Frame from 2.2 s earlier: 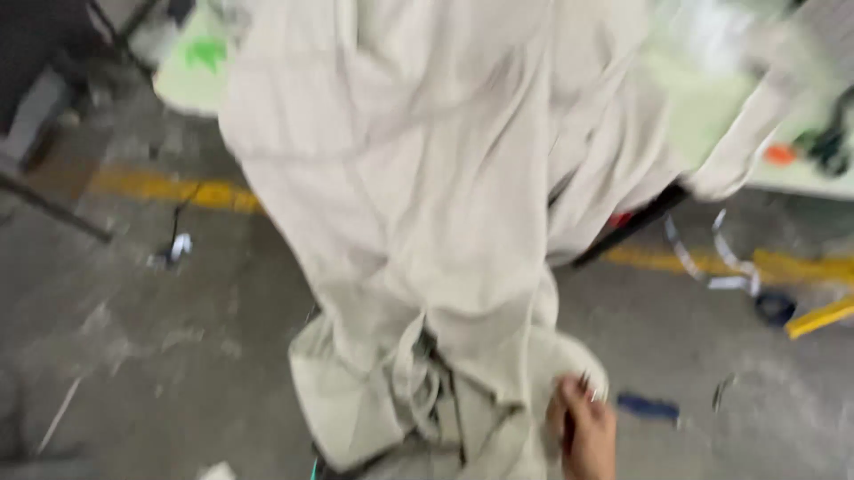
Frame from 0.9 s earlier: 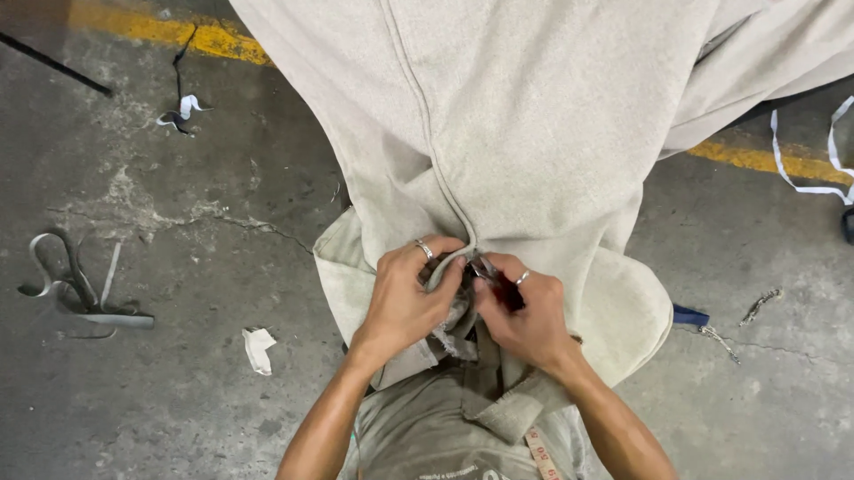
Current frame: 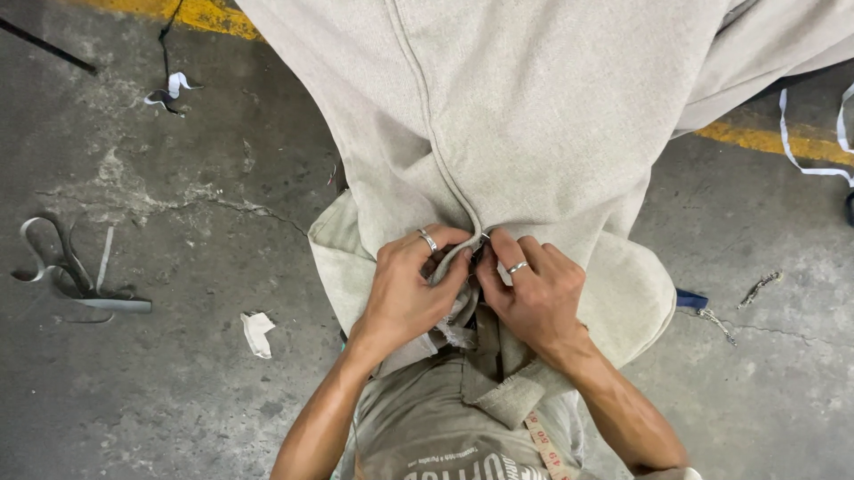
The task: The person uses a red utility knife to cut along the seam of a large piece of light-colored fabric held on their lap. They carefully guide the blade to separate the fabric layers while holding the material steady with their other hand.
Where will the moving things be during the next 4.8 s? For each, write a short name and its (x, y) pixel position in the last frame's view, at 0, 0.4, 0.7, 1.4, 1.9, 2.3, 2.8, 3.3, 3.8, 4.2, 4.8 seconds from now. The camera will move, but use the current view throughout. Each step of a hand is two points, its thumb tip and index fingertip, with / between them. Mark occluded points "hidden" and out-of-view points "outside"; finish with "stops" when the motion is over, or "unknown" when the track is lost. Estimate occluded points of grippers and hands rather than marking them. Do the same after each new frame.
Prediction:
red-handled cutting tool: (496, 260) (508, 264) (513, 262) (513, 298) (490, 258) (487, 258) (485, 256) (484, 258) (483, 251) (484, 252) (518, 269)
left hand: (464, 249)/(474, 240) (456, 245)/(464, 233) (460, 254)/(466, 243) (455, 247)/(459, 243) (455, 252)/(460, 249) (457, 253)/(460, 247) (459, 254)/(462, 246) (455, 251)/(461, 244) (458, 249)/(462, 243) (462, 250)/(466, 241) (453, 250)/(455, 244)
right hand: (498, 245)/(491, 233) (496, 252)/(501, 238) (475, 248)/(478, 230) (484, 301)/(485, 281) (496, 258)/(495, 242) (488, 265)/(486, 246) (488, 266)/(489, 239) (487, 257)/(488, 242) (492, 251)/(487, 240) (490, 252)/(488, 238) (484, 262)/(494, 241)

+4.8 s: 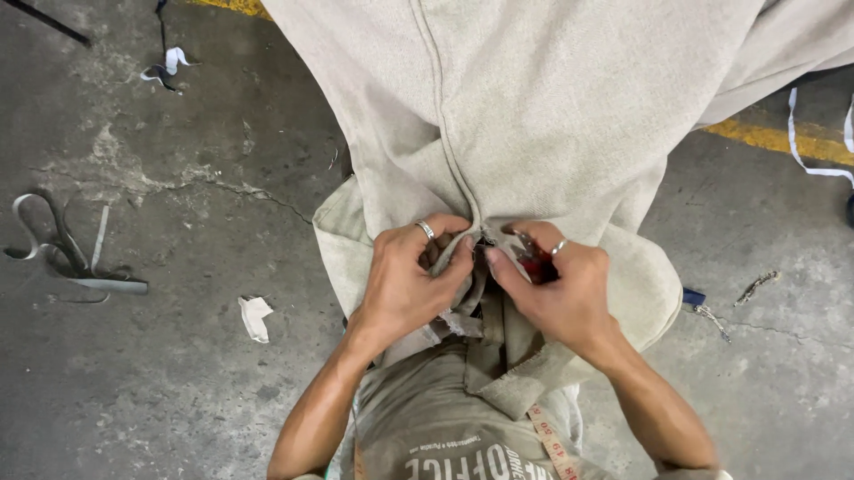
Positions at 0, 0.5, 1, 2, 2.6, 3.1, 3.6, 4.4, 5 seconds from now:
light beige fabric garment: (504, 147) (510, 142) (518, 136) (586, 151) (546, 137) (536, 146) (550, 164) (548, 165) (518, 186)
red-handled cutting tool: (532, 261) (541, 233) (537, 243) (568, 315) (507, 259) (598, 317) (484, 302) (571, 441) (520, 394)
tangle of white thread: hidden hidden hidden (487, 278) (451, 253) (254, 393) (144, 430) (487, 411) (396, 441)
left hand: (468, 240)/(469, 234) (472, 242)/(470, 239) (483, 265)/(466, 262) (479, 266)/(498, 253) (467, 228)/(463, 255) (235, 350)/(257, 388) outside (479, 427)/(492, 428) (396, 426)/(414, 444)
right hand: (497, 253)/(508, 232) (512, 217)/(520, 201) (500, 239)/(496, 241) (505, 304)/(518, 279) (487, 262)/(495, 242) (574, 315)/(574, 308) (453, 307)/(455, 298) (519, 443)/(511, 411) (492, 389)/(505, 367)

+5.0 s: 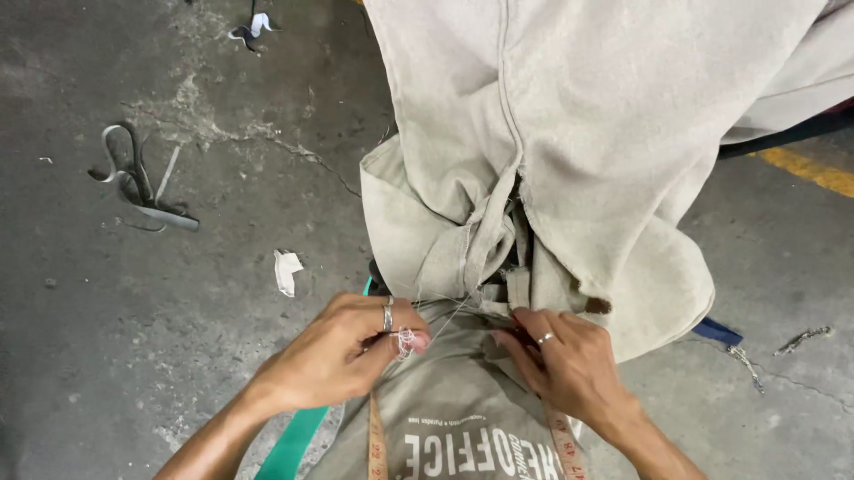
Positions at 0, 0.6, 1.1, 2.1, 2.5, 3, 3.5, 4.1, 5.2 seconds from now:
light beige fabric garment: (560, 127) (572, 103) (581, 31) (556, 34) (552, 40) (549, 42) (544, 51) (545, 54) (537, 61)
red-handled cutting tool: (527, 341) (615, 297) (582, 216) (570, 225) (531, 209) (527, 193) (533, 204) (550, 189) (520, 181)
tangle of white thread: (404, 340) (222, 219) hidden hidden hidden hidden hidden hidden hidden
left hand: (407, 326)/(420, 347) (213, 231)/(183, 221) (526, 174)/(512, 173) (496, 175)/(497, 175) (499, 179)/(500, 172) (502, 181)/(503, 174) (501, 180)/(501, 174) (499, 166)/(504, 163) (492, 167)/(502, 162)
right hand: (501, 333)/(517, 314) (603, 295)/(598, 278) (549, 192)/(555, 169) (538, 221)/(547, 195) (518, 199)/(519, 189) (526, 187)/(524, 177) (530, 188)/(534, 179) (531, 168)/(533, 157) (525, 180)/(524, 164)

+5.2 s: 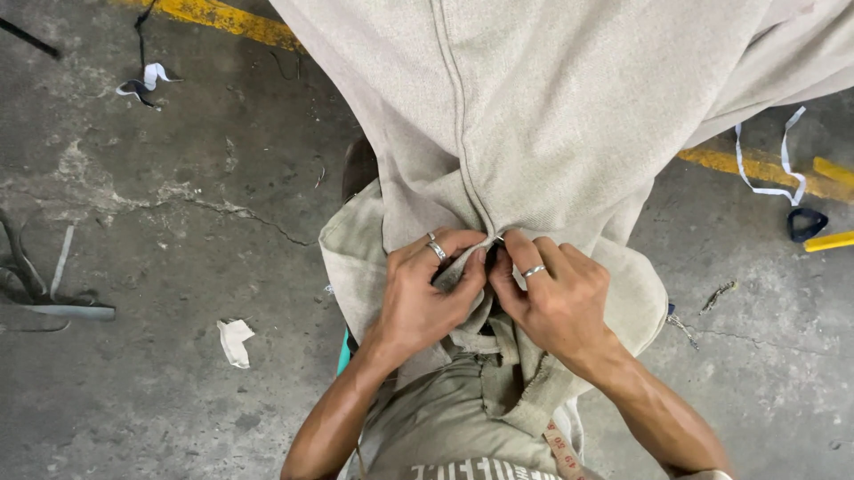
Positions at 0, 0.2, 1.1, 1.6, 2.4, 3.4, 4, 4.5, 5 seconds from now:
light beige fabric garment: (507, 140) (507, 142) (514, 129) (512, 127) (509, 129) (510, 129) (499, 117) (502, 119) (496, 125)
red-handled cutting tool: (506, 251) (501, 249) (532, 257) (514, 286) (502, 246) (534, 232) (498, 246) (494, 232) (517, 251)
left hand: (481, 246)/(490, 241) (482, 248)/(492, 242) (483, 241)/(484, 238) (463, 236)/(474, 229) (473, 243)/(481, 238) (470, 230)/(475, 226) (458, 235)/(468, 223) (466, 237)/(475, 228) (455, 227)/(461, 215)
right hand: (510, 248)/(507, 235) (510, 252)/(506, 236) (509, 232)/(512, 227) (490, 282)/(486, 257) (506, 242)/(502, 228) (501, 220)/(502, 216) (496, 246)/(495, 226) (497, 238)/(497, 221) (485, 239)/(490, 220)

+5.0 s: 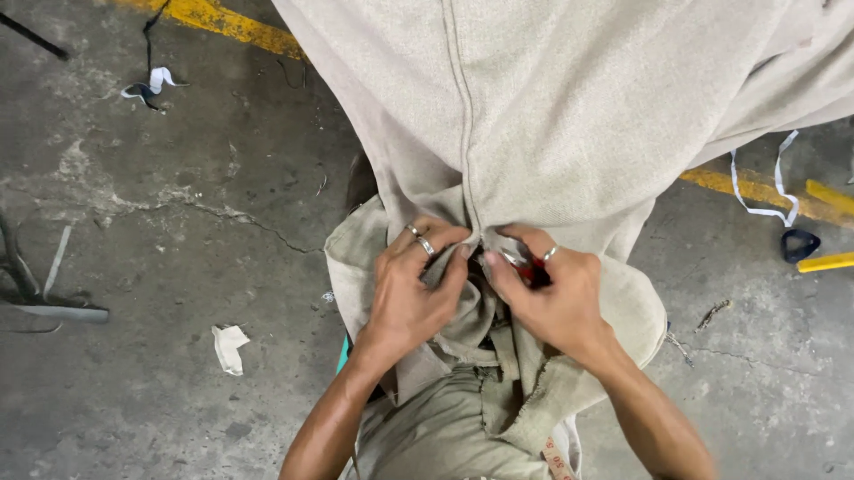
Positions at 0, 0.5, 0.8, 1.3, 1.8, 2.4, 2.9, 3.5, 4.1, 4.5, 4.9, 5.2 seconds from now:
red-handled cutting tool: (524, 268) (520, 253) (510, 285) (500, 253) (503, 257) (497, 246) (519, 255) (534, 256) (495, 239) (494, 240) (497, 249) (548, 298)
left hand: (464, 243)/(471, 232) (476, 238)/(481, 235) (466, 240)/(475, 236) (469, 245)/(475, 241) (467, 244)/(472, 236) (473, 247)/(479, 241) (464, 239)/(469, 230) (466, 237)/(474, 230) (461, 241)/(473, 231) (461, 244)/(475, 233) (465, 244)/(476, 235) (449, 227)/(447, 209)
right hand: (493, 255)/(498, 237) (499, 233)/(502, 232) (486, 280)/(484, 253) (501, 249)/(503, 230) (508, 262)/(510, 247) (500, 246)/(502, 231) (492, 243)/(497, 226) (498, 243)/(506, 231) (498, 240)/(497, 226) (501, 241)/(496, 227) (502, 250)/(503, 235) (519, 288)/(532, 269)

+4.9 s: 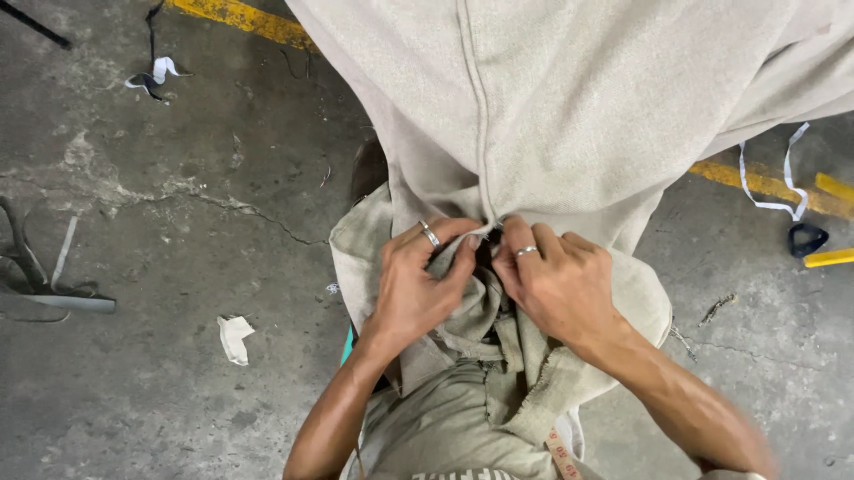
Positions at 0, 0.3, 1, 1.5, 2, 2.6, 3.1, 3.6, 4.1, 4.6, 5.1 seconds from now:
light beige fabric garment: (518, 140) (511, 139) (554, 135) (548, 130) (536, 133) (534, 133) (532, 133) (534, 132) (532, 132) (529, 133) (544, 119)
red-handled cutting tool: (503, 240) (554, 289) (546, 264) (523, 266) (511, 235) (517, 239) (527, 237) (507, 231) (509, 224) (534, 245) (546, 255)
left hand: (471, 234)/(483, 225) (455, 218)/(453, 199) (500, 246)/(504, 246) (482, 229)/(493, 222) (488, 231)/(498, 222) (484, 229)/(490, 220) (474, 223)/(481, 218) (474, 215)/(486, 207) (480, 219)/(495, 213) (470, 219)/(482, 211) (459, 225)/(461, 212)
right hand: (508, 240)/(510, 225) (524, 279)/(538, 261) (520, 241)/(521, 230) (500, 262)/(496, 241) (509, 232)/(513, 216) (521, 241)/(523, 230) (503, 220)/(510, 215) (505, 234)/(505, 216) (515, 225)/(510, 209) (497, 227)/(509, 207) (517, 253)/(528, 235)

